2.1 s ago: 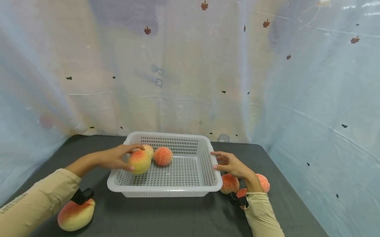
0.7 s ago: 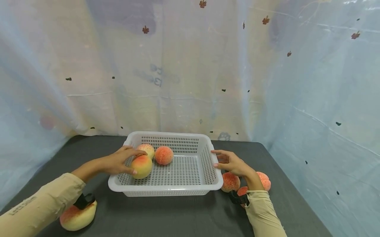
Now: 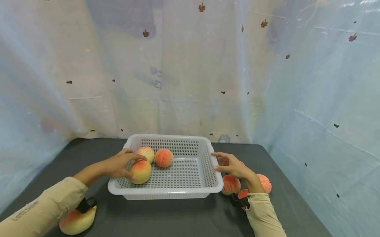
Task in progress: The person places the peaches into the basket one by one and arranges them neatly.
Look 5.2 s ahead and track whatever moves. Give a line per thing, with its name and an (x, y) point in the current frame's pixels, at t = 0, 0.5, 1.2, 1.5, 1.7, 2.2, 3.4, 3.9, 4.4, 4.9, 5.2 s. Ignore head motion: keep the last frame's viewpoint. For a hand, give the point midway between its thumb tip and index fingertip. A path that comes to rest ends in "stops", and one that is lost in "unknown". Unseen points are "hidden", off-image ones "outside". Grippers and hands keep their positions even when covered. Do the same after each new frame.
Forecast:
oval pale green and red peach: (78, 219) (78, 219) (78, 219) (78, 219) (78, 219) (78, 219) (78, 219) (77, 219) (76, 206) (77, 184) (84, 177)
left hand: (138, 171) (137, 173) (134, 163) (117, 160) (110, 162) (95, 175) (74, 206) (77, 211) (73, 198) (71, 180) (78, 171)

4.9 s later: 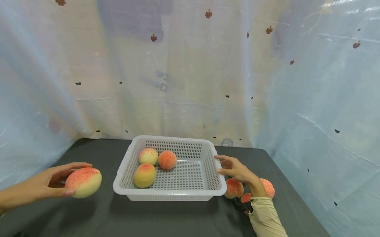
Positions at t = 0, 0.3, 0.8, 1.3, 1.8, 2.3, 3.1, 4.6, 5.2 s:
oval pale green and red peach: (83, 182) (90, 176) (99, 168) (117, 165) (133, 167) (142, 171) (152, 173) (156, 177) (161, 180)
left hand: (78, 178) (85, 170) (96, 164) (113, 164) (129, 166) (139, 168) (150, 172) (156, 177) (161, 181)

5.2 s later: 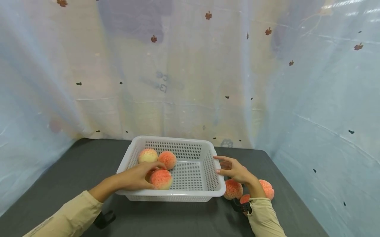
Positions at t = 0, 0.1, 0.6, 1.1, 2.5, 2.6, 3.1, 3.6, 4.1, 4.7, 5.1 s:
left hand: (160, 181) (160, 181) (160, 185) (159, 182) (152, 154) (149, 152) (141, 146) (133, 147) (128, 153) stops

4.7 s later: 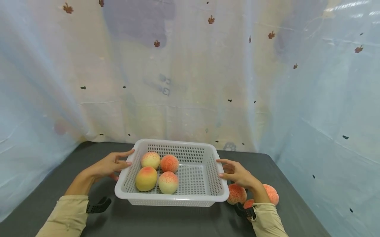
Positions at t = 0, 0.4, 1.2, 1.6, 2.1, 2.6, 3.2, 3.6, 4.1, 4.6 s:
speckled orange-red peach: (270, 195) (270, 195) (270, 195) (270, 195) (270, 195) (270, 195) (268, 193) (267, 193) (265, 178) (257, 168)
right hand: (215, 169) (215, 169) (235, 167) (251, 173) (262, 180) (266, 190) (265, 190) (263, 189) (263, 175) (256, 167)

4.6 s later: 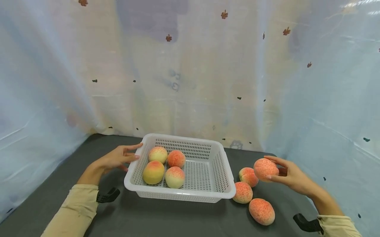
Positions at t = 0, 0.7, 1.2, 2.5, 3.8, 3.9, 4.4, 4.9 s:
speckled orange-red peach: (266, 170) (245, 165) (232, 165) (201, 176) (193, 185) (193, 185) (194, 184) (196, 181)
right hand: (263, 167) (243, 162) (229, 163) (197, 174) (191, 183) (191, 182) (189, 182) (191, 179)

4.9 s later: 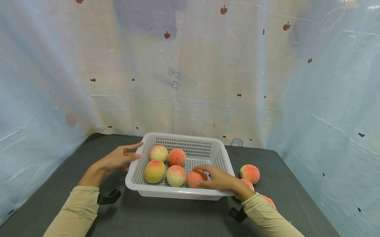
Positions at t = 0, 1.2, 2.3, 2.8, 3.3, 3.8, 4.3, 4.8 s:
speckled red and cream peach: (250, 174) (250, 174) (250, 174) (250, 174) (250, 174) (248, 173) (249, 160) (242, 147)
right hand: (192, 177) (215, 159) (242, 159) (246, 169) (248, 172) (246, 171) (247, 158) (239, 146)

